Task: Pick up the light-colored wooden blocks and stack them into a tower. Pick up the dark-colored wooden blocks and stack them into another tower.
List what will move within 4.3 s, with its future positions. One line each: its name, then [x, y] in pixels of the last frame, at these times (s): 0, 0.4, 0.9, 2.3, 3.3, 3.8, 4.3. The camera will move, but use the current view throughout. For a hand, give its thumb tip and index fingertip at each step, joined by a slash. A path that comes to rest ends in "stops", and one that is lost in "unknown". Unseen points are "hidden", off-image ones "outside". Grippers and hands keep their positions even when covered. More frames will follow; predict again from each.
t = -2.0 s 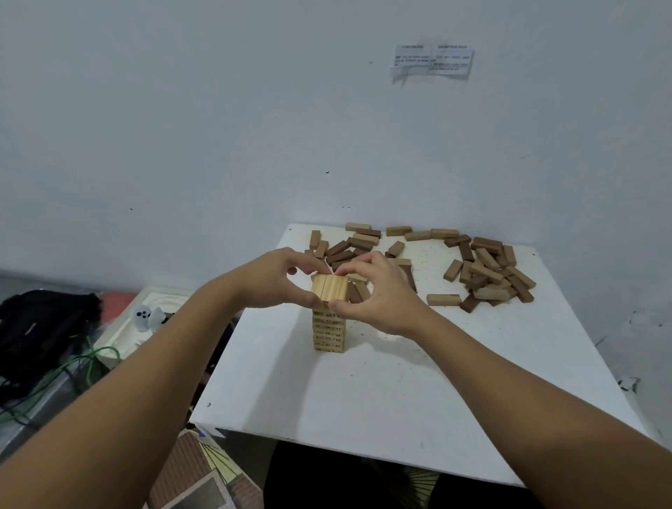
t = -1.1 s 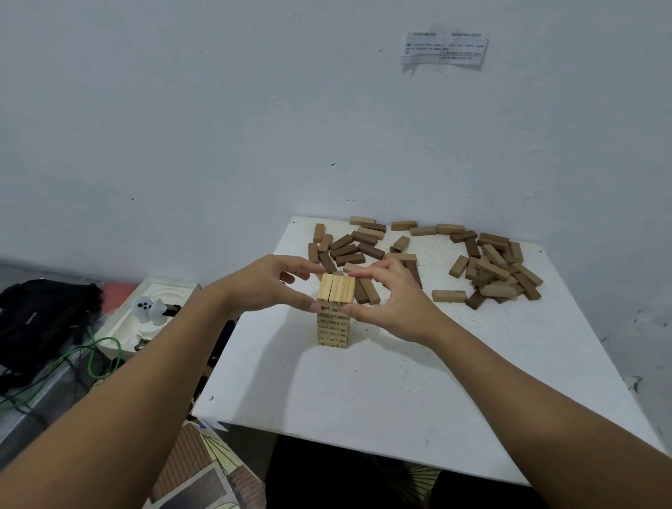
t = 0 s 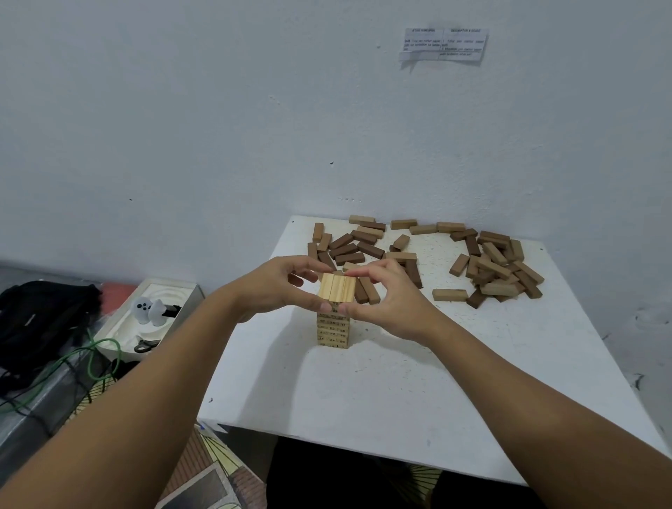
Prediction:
left hand: [328, 309]/[335, 274] [330, 306]/[338, 275] [332, 311]/[338, 272] [422, 270]/[409, 248] [438, 264]/[428, 256] [442, 272]/[433, 262] [444, 278]/[439, 264]
right hand: [338, 308]/[345, 272] [337, 306]/[343, 272] [336, 307]/[344, 268] [454, 276]/[436, 254] [476, 263]/[472, 249] [486, 281]/[479, 269] [499, 276]/[483, 268]

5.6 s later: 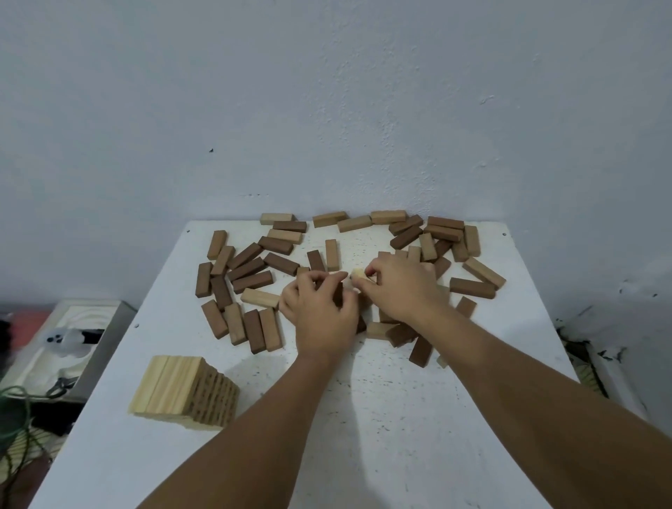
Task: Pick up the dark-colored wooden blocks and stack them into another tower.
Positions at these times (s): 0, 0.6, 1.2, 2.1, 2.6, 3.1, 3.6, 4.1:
light wooden block: [365, 282] [365, 282] [365, 282] [365, 282] [365, 282] [356, 290] [352, 282] [287, 287]
light wooden block: [362, 276] [366, 284] [366, 284] [366, 284] [366, 284] [361, 284] [360, 275] [298, 281]
dark brown wooden block: hidden hidden hidden [358, 325] [365, 339] [370, 367] stops
left hand: [347, 283]/[349, 277] [377, 291]/[354, 265] [370, 292]/[356, 264] [353, 293]/[335, 260] [350, 332]/[350, 329] [342, 330]/[323, 295] [323, 279]/[311, 261] [227, 244]/[231, 232]
right hand: [356, 270]/[367, 280] [397, 281]/[386, 265] [437, 275]/[437, 245] [405, 289]/[391, 269] [395, 322]/[392, 324] [351, 297]/[352, 280] [366, 281]/[360, 266] [307, 287]/[295, 271]

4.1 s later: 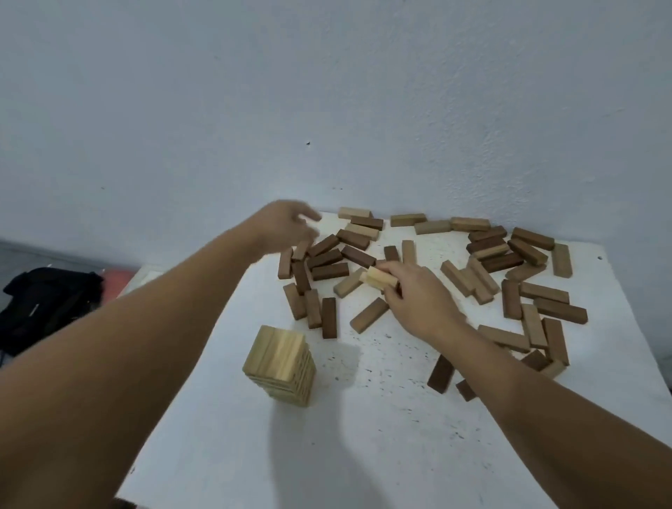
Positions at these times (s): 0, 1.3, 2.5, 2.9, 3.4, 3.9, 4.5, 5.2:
light wooden block: [375, 281] [403, 279] [512, 278] [560, 302] [535, 317] stops
light wooden block: [382, 277] [409, 273] [532, 278] [581, 302] [556, 316] [555, 313] [554, 311] [552, 309]
left hand: [318, 232]/[322, 222] [351, 255]/[353, 241] [465, 307]/[471, 282] [520, 340]/[525, 327] [491, 276]/[488, 256] [499, 265]/[486, 258] [466, 248]/[462, 217] [474, 249]/[463, 253]
right hand: [386, 283]/[375, 267] [415, 281]/[409, 266] [522, 286]/[523, 270] [569, 309]/[566, 294] [526, 321]/[534, 306] [532, 318]/[533, 301] stops

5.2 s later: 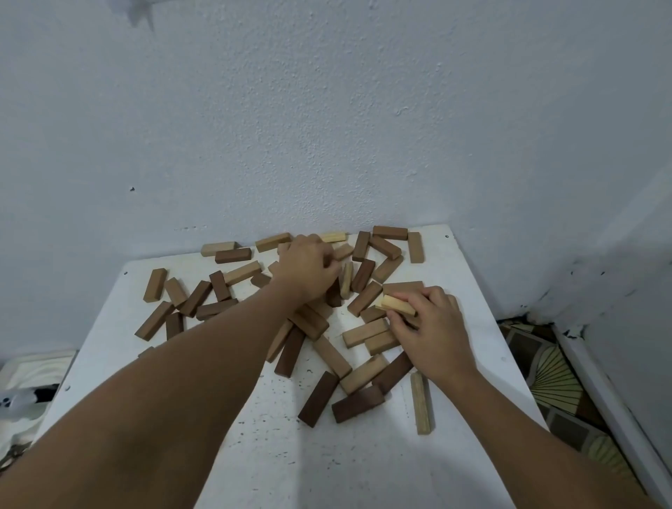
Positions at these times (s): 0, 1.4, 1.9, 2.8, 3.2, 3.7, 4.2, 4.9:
light wooden block: [396, 306] [395, 317] [347, 481] outside outside [319, 504] outside outside
light wooden block: [400, 303] [402, 315] [354, 479] [342, 495] [337, 502] outside outside outside
light wooden block: [332, 237] [332, 331] [295, 500] outside outside outside stops
left hand: [337, 258]/[331, 263] [329, 337]/[326, 325] [309, 493]/[300, 450] outside/[320, 461] outside/[305, 453] outside/[305, 464] outside/[305, 477] outside/[307, 495]
right hand: [392, 313]/[391, 294] [391, 320]/[392, 301] [338, 485]/[345, 458] [330, 506]/[329, 475] [343, 490]/[347, 481] [339, 496]/[340, 460] [330, 507]/[333, 467] outside

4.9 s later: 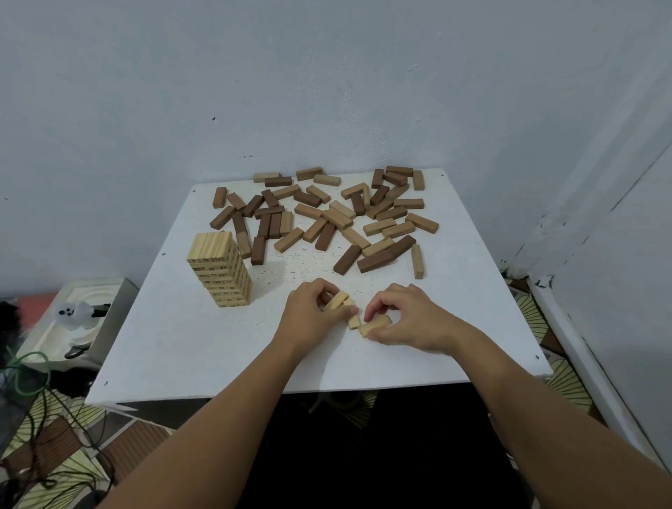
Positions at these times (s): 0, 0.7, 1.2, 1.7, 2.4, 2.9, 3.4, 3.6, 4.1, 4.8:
light wooden block: [352, 315] [347, 316] [354, 308] [354, 307] [352, 307] [352, 307] [352, 306] [352, 306] [354, 304] [241, 227]
light wooden block: [375, 325] [359, 324] [356, 319] [356, 317] [353, 318] [352, 316] [352, 316] [352, 316] [354, 314] [240, 238]
light wooden block: [336, 302] [352, 305] [352, 300] [351, 299] [351, 298] [351, 298] [351, 297] [351, 297] [354, 295] [241, 217]
left hand: [358, 307]/[343, 297] [344, 333]/[327, 303] [346, 326]/[339, 313] [345, 325]/[335, 311] [341, 329]/[332, 311] [341, 323]/[333, 311] [342, 322]/[328, 286] [342, 322]/[339, 281] [350, 316]/[351, 283] [230, 248]/[236, 205]
right hand: [367, 334]/[365, 317] [362, 331]/[370, 287] [356, 328]/[371, 313] [356, 325]/[369, 305] [358, 323]/[372, 314] [357, 321]/[370, 312] [358, 322]/[370, 289] [357, 318]/[363, 278] [358, 318]/[358, 285] [251, 250]/[250, 212]

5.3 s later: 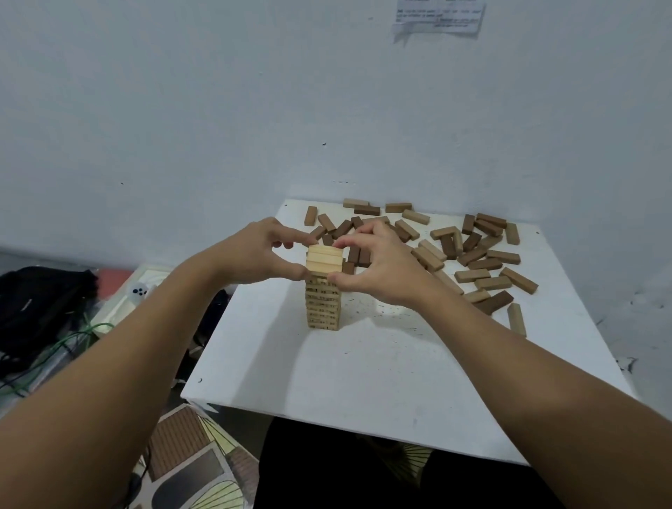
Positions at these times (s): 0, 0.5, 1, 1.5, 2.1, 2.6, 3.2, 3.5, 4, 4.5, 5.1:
dark brown wooden block: [485, 306] [485, 306] [485, 306] [485, 306] [485, 306] [485, 306] [485, 306] [485, 306] [497, 325] [486, 341] [480, 338]
dark brown wooden block: [446, 306] [446, 306] [446, 306] [446, 306] [446, 306] [446, 306] [446, 306] [445, 298] [461, 320] [468, 341] [461, 338]
tan wooden block: [517, 320] [517, 320] [517, 320] [517, 320] [517, 320] [517, 320] [517, 321] [516, 321] [506, 333] [508, 344] [490, 345]
left hand: [311, 273]/[321, 244] [311, 277]/[322, 246] [308, 282]/[313, 248] [308, 280]/[314, 251] [308, 282]/[313, 253] [292, 228]/[297, 222] [459, 288]/[457, 287] [457, 324]/[456, 305] [477, 341]/[484, 321] [477, 368]/[472, 321] [481, 368]/[473, 313]
right hand: [330, 279]/[332, 249] [330, 283]/[335, 251] [336, 286]/[343, 245] [335, 285]/[339, 250] [334, 286]/[337, 250] [380, 254]/[372, 245] [504, 318]/[504, 303] [511, 335]/[512, 314] [499, 345]/[504, 324] [507, 338]/[502, 330] [498, 356]/[494, 325]

